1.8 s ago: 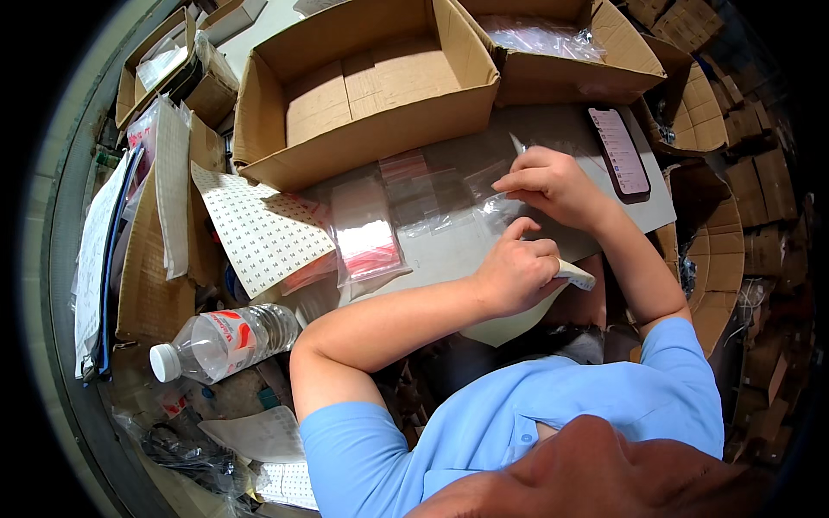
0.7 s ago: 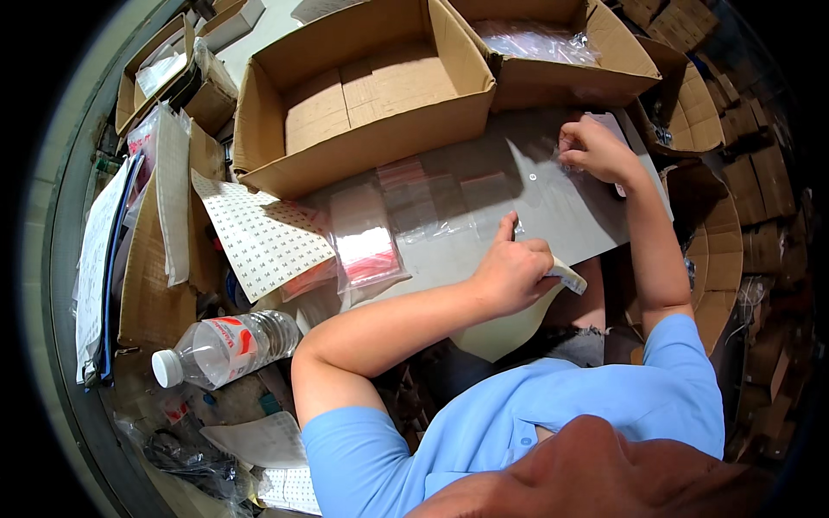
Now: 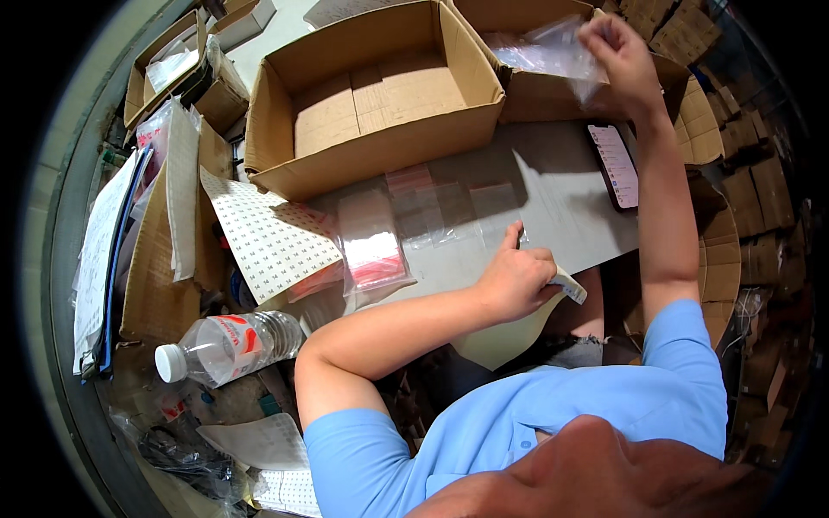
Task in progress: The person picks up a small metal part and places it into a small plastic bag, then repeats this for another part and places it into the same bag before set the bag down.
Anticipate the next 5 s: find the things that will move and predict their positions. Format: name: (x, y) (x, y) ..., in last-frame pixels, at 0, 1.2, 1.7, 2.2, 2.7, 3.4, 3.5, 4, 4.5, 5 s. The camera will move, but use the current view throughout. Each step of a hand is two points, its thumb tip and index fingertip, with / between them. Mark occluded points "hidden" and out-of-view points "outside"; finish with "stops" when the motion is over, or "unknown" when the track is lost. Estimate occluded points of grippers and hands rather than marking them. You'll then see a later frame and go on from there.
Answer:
yellow-backed sticker sheet: (521, 324) (521, 322) (547, 293) (553, 295) (548, 293) (546, 293) (544, 302) (534, 311) stops
small clear zip bags: (496, 214) (532, 174) (535, 190) (535, 190) (535, 190) (535, 190) (535, 190) (546, 202) (547, 200) (556, 195)
left hand: (553, 291)/(541, 285) (554, 288)/(543, 282) (554, 254)/(546, 250) (551, 247)/(553, 246) (546, 253)/(544, 248) (542, 246)/(540, 245) (546, 254)/(542, 251) (554, 271)/(551, 266) (558, 271)/(553, 266) (558, 277)/(553, 270)
right hand: (570, 49)/(572, 43) (533, 172)/(539, 155) (565, 261)/(565, 233) (579, 251)/(579, 241) (590, 252)/(591, 241) (598, 250)/(606, 240) (586, 224)/(590, 217) (545, 172)/(553, 169) (541, 158)/(549, 153) (554, 184)/(558, 168)

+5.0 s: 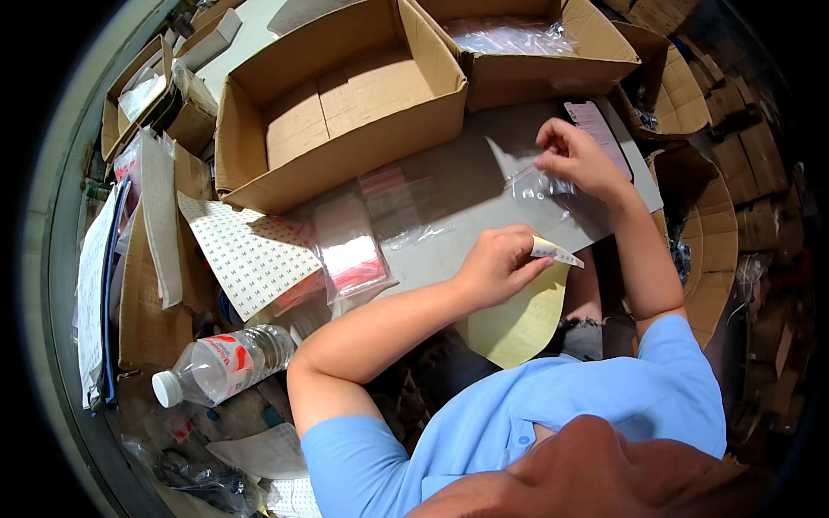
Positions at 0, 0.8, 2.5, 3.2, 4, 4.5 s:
yellow-backed sticker sheet: (522, 306) (510, 321) (532, 287) (510, 315) (508, 317) (504, 319)
small clear zip bag: hidden (424, 198) (522, 191) (522, 191) (507, 176) (515, 30)
left hand: (547, 263)/(542, 256) (554, 281)/(550, 273) (536, 238)/(538, 233) (550, 267)/(542, 264) (553, 268)/(534, 270) (555, 269)/(545, 267)
right hand: (537, 167)/(540, 150) (439, 174)/(418, 154) (571, 233)/(578, 225) (538, 189)/(543, 172) (522, 177)/(524, 165) (536, 2)/outside

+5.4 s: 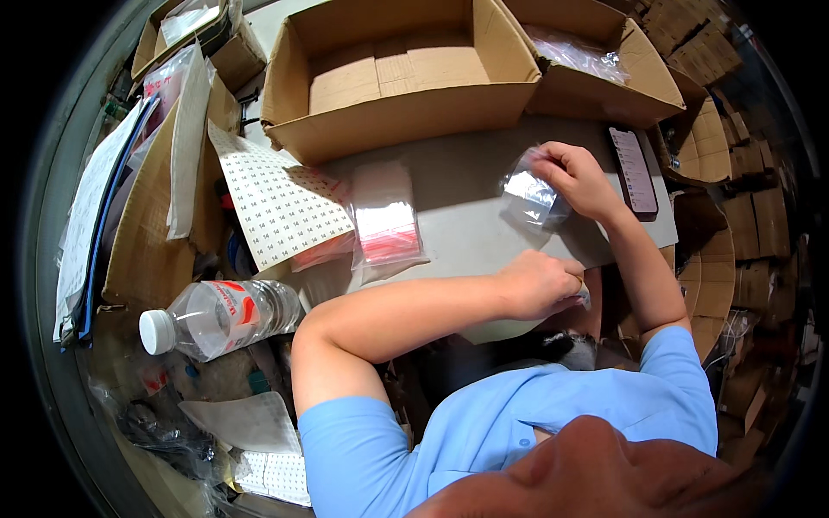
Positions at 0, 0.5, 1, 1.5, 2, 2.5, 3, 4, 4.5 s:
yellow-backed sticker sheet: (512, 326) (513, 326) (511, 322) (533, 306) (560, 285) (549, 306) (548, 305) (531, 316) (516, 320)
small clear red-striped zip bags: (534, 192) (535, 163) (526, 172) (551, 192) stops
left hand: (574, 303)/(568, 297) (574, 300)/(564, 294) (574, 295)/(568, 288) (575, 270)/(573, 268) (568, 240)/(569, 242) (571, 254)/(568, 257) (568, 252)/(568, 252) (560, 268)/(560, 266) (562, 276)/(555, 274)
right hand: (533, 170)/(539, 170) (553, 154)/(550, 145) (517, 162)/(521, 143) (562, 141)/(560, 134) (584, 245)/(583, 227) (591, 253)/(592, 242) (589, 255)/(593, 245) (584, 216)/(584, 196) (567, 209)/(572, 202)

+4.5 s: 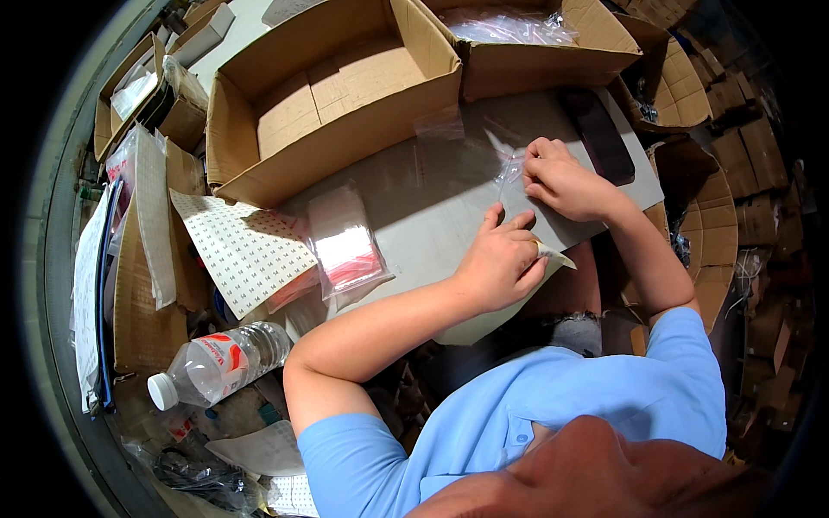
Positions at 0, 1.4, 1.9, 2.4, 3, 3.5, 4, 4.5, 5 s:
yellow-backed sticker sheet: (499, 316) (530, 284) (531, 279) (533, 279) (535, 279) (538, 280) (539, 278) (548, 268) (558, 261)
small clear red-striped zip bags: (514, 175) (522, 167) (519, 162) (524, 173) (524, 173) (539, 172) (513, 170) (521, 177) (497, 25)
left hand: (538, 262)/(532, 261) (534, 246)/(537, 252) (532, 242)/(531, 250) (524, 247)/(533, 243) (526, 250)/(543, 242) (531, 251)/(544, 247) (529, 254)/(542, 249) (537, 265)/(545, 263) (538, 266)/(544, 262)
right hand: (533, 191)/(537, 182) (506, 134)/(509, 117) (514, 173)/(521, 161) (536, 237)/(540, 224) (468, 140)/(470, 134) (540, 156)/(529, 122) (499, 200)/(497, 147) (533, 167)/(527, 155) (515, 15)/outside

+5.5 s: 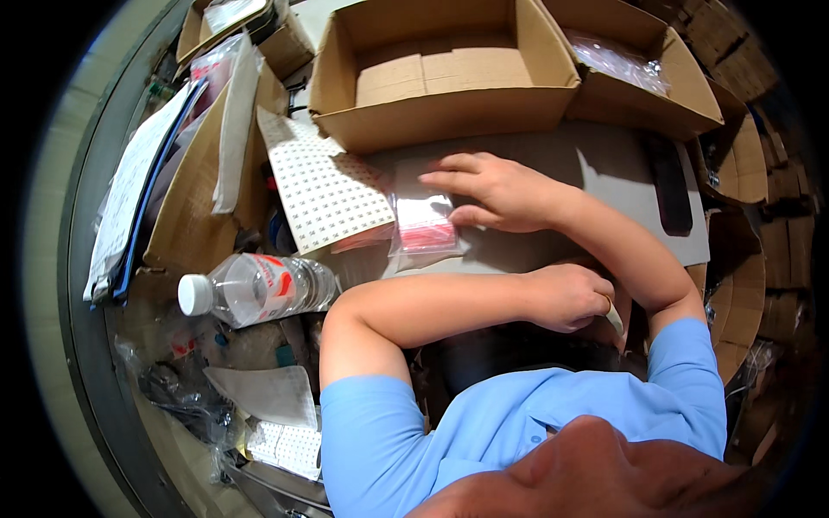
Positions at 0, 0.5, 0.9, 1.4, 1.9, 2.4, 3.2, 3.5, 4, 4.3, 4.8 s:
yellow-backed sticker sheet: (611, 315) (602, 337) (550, 365) (434, 494) (509, 374) (510, 385) (560, 393) (547, 386) (523, 365) (498, 351) (468, 358)
stack of red-striped zip bags: (424, 207) (427, 207) (436, 182) (436, 349) (524, 291) (540, 298) (550, 277) (561, 269) (560, 275) (553, 273) (632, 246)
clear wrapper with red print: (424, 215) (428, 214) (438, 191) (429, 348) (519, 292) (537, 298) (553, 280) (561, 269) (564, 278) (547, 275) (498, 274)
left hand: (587, 315)/(599, 311) (588, 334)/(595, 328) (567, 333)/(569, 330) (452, 470)/(477, 460) (511, 319)/(518, 312) (530, 329)/(531, 324) (580, 336)/(577, 335) (597, 345)/(594, 347) (547, 297)/(543, 282) (493, 272)/(508, 271) (442, 283)/(452, 282)
right hand: (460, 217)/(432, 182) (508, 239)/(494, 194) (464, 205)/(468, 198) (469, 340)/(472, 337) (545, 320)/(546, 317) (550, 343)/(548, 328) (570, 318)/(571, 282) (565, 300)/(566, 274) (571, 300)/(556, 273) (569, 291)/(567, 254) (636, 256)/(602, 209)

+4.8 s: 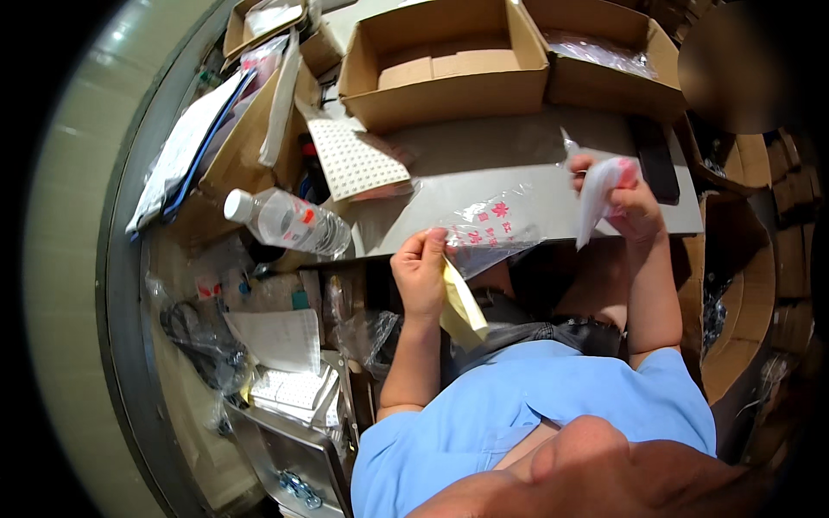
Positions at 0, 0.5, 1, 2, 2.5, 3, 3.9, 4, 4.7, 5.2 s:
yellow-backed sticker sheet: (461, 304) (499, 294) (488, 299) (523, 290) (539, 294) (542, 291) (549, 293) (548, 293) (499, 278) (513, 279)
stack of red-striped zip bags: (602, 194) (534, 218) (501, 198) (535, 230) (541, 206) (548, 226) (555, 211) (555, 214) (547, 198) (557, 209)
clear wrapper with red print: (490, 231) (511, 206) (623, 241) hidden hidden hidden hidden hidden hidden hidden
left hand: (438, 232)/(448, 235) (505, 228)/(515, 213) (489, 207)/(488, 192) (525, 208)/(528, 211) (536, 193)/(542, 205) (529, 188)/(545, 222) (552, 209)/(549, 234) (553, 208)/(547, 234) (545, 235)/(512, 172) (544, 204)/(536, 209)
right hand: (605, 200)/(573, 166) (545, 232)/(531, 183) (637, 246)/(635, 233) (536, 221)/(539, 202) (538, 219)/(540, 205) (551, 218)/(560, 206) (563, 178)/(563, 170) (564, 179)/(565, 170) (565, 207)/(560, 181) (570, 198)/(567, 179)

